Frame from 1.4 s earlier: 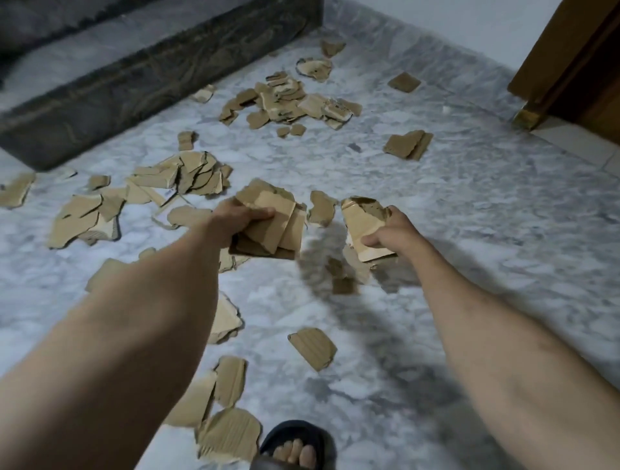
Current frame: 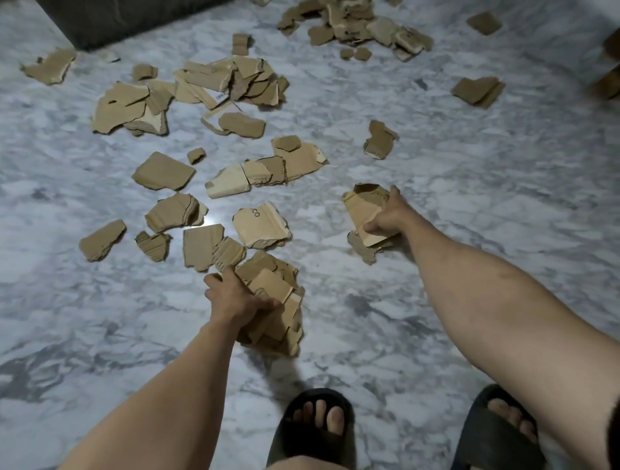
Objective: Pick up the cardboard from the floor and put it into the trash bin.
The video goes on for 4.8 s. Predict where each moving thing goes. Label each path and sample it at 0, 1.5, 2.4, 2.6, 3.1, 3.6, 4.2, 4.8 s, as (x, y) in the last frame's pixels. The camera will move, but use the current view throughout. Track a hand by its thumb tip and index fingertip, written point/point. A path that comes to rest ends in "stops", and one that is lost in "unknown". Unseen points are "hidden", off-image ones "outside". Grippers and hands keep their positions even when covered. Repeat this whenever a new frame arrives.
stack of flat brown cardboard pieces: (269, 300) (212, 241) (208, 274) (207, 272) (202, 274) (199, 267) (189, 221) (191, 219)
bunch of ragged cardboard pieces: (370, 217) (262, 209) (272, 304) (273, 301) (297, 284) (289, 290) (259, 257) (242, 182)
left hand: (280, 301)/(233, 272) (217, 231)/(208, 239) (217, 266)/(205, 271) (214, 265)/(203, 271) (204, 263)/(198, 268) (199, 259)/(193, 261) (189, 207)/(164, 222) (195, 209)/(182, 215)
right hand: (361, 225)/(396, 187) (259, 219)/(276, 181) (284, 318)/(273, 267) (280, 315)/(279, 273) (300, 300)/(303, 273) (295, 305)/(293, 268) (268, 270)/(262, 233) (233, 192)/(256, 170)

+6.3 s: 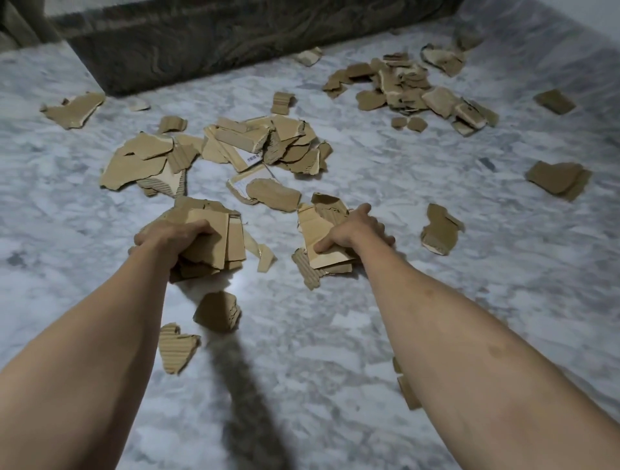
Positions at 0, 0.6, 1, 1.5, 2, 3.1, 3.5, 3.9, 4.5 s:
stack of flat brown cardboard pieces: (206, 239) (212, 235) (227, 238) (219, 311) (218, 333) (417, 303) hidden hidden hidden
bunch of ragged cardboard pieces: (325, 235) (429, 216) (422, 220) (415, 371) (389, 390) (566, 293) hidden hidden hidden
left hand: (217, 230)/(181, 242) (227, 219)/(181, 231) (236, 226)/(207, 234) (223, 298)/(213, 298) (225, 321)/(184, 325) (411, 286)/(398, 282) unknown
right hand: (315, 247)/(361, 218) (409, 226)/(423, 222) (408, 224)/(452, 218) (422, 406)/(409, 337) (393, 428)/(398, 355) (565, 315)/(563, 289) unknown

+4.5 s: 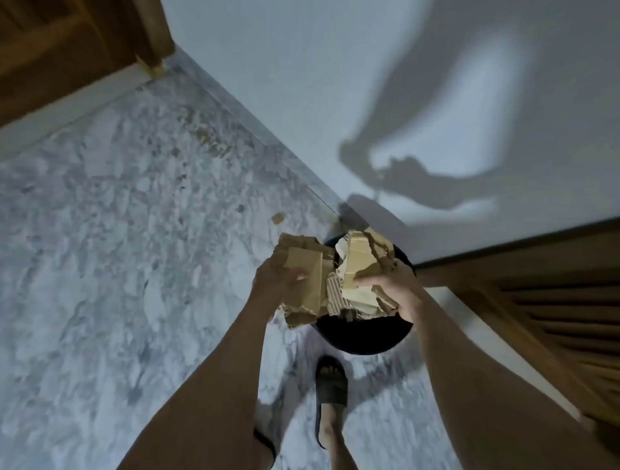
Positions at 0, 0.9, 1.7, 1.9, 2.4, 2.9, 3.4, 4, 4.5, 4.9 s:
stack of flat brown cardboard pieces: (304, 279) (348, 302) hidden hidden hidden hidden hidden hidden hidden hidden
bunch of ragged cardboard pieces: (364, 273) (380, 303) hidden hidden hidden hidden hidden hidden hidden hidden
left hand: (310, 271)/(296, 259) (327, 284)/(305, 283) outside outside outside outside outside outside outside outside
right hand: (354, 289)/(361, 273) (363, 287)/(371, 272) outside outside outside outside outside outside outside outside

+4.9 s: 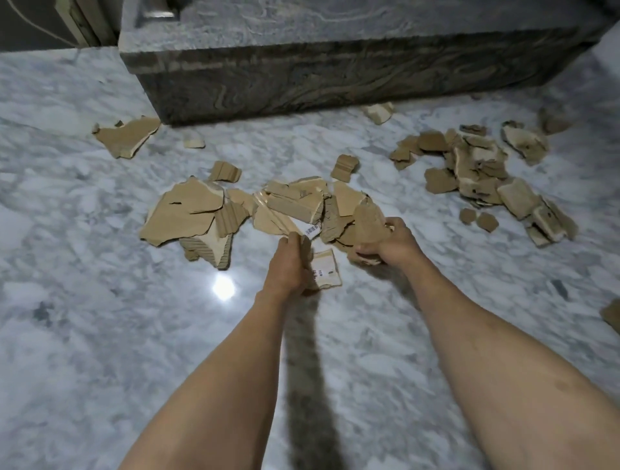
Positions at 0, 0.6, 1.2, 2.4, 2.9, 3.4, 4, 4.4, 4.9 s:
bunch of torn tan cardboard scraps: (194, 220) (194, 220) (194, 220) (220, 215) (227, 205) (238, 234) (241, 230) (245, 183) (269, 185)
bunch of cardboard scraps with barcode label: (325, 215) (343, 220) (375, 254) (290, 212) (307, 178) (330, 224) (314, 230) (340, 174) (333, 173)
left hand: (304, 272)/(301, 248) (319, 286)/(296, 267) (305, 295)/(276, 279) (232, 194)/(186, 184) (230, 192)/(216, 197) (243, 219)/(202, 223) (253, 218)/(231, 220) (250, 175)/(236, 171) (280, 172)/(251, 168)
right hand: (357, 248)/(382, 222) (339, 252)/(369, 224) (367, 274)/(379, 261) (285, 223)/(304, 185) (294, 183)/(313, 166) (321, 233)/(347, 214) (305, 239)/(340, 220) (333, 188)/(345, 174) (321, 174)/(341, 170)

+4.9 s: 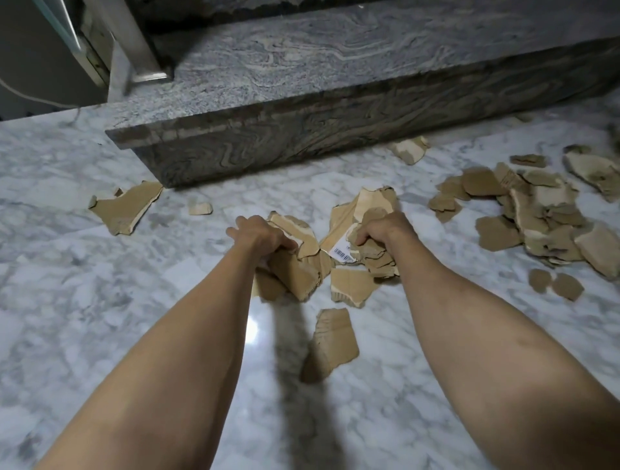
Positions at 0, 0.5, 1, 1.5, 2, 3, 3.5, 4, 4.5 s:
bunch of torn tan cardboard scraps: (288, 257) (278, 265) (262, 302) (239, 307) (225, 305) (194, 275) (263, 365) (269, 376) (234, 387)
bunch of cardboard scraps with barcode label: (362, 233) (398, 197) (358, 305) (365, 265) (319, 296) (321, 252) (313, 251) (331, 253) (328, 249)
left hand: (300, 242)/(266, 235) (275, 253)/(270, 252) (257, 288)/(257, 282) (234, 293)/(235, 287) (223, 289)/(222, 284) (187, 257)/(190, 252) (259, 336)/(232, 343) (260, 349)/(228, 353) (228, 369)/(194, 356)
right hand: (350, 242)/(372, 230) (387, 214)/(392, 202) (364, 325)/(367, 265) (363, 279)/(371, 241) (315, 317)/(326, 278) (310, 266)/(329, 235) (305, 268)/(322, 242) (326, 274)/(339, 241) (321, 268)/(336, 238)

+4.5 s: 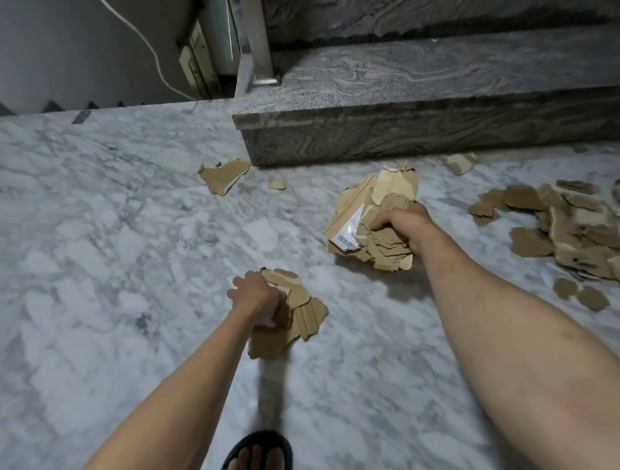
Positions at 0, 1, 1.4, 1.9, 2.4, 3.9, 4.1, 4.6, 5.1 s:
bunch of torn tan cardboard scraps: (287, 310) (238, 184) (238, 188) (231, 196) (241, 207) (275, 211) (277, 216) (280, 243) (280, 239)
bunch of cardboard scraps with barcode label: (376, 220) (323, 228) (312, 202) (274, 200) (295, 207) (362, 181) (376, 175) (348, 256) (354, 230)
left hand: (284, 297)/(260, 285) (237, 170)/(224, 173) (237, 178)/(224, 180) (235, 185)/(217, 181) (241, 191)/(218, 189) (277, 209)/(275, 204) (280, 215)/(277, 209) (283, 241)/(278, 235) (282, 239)/(280, 234)
right hand: (369, 230)/(383, 215) (324, 235)/(338, 216) (313, 209)/(318, 200) (275, 202)/(284, 189) (292, 210)/(304, 200) (358, 182)/(359, 183) (374, 182)/(372, 180) (347, 257)/(369, 237) (359, 233)/(375, 211)

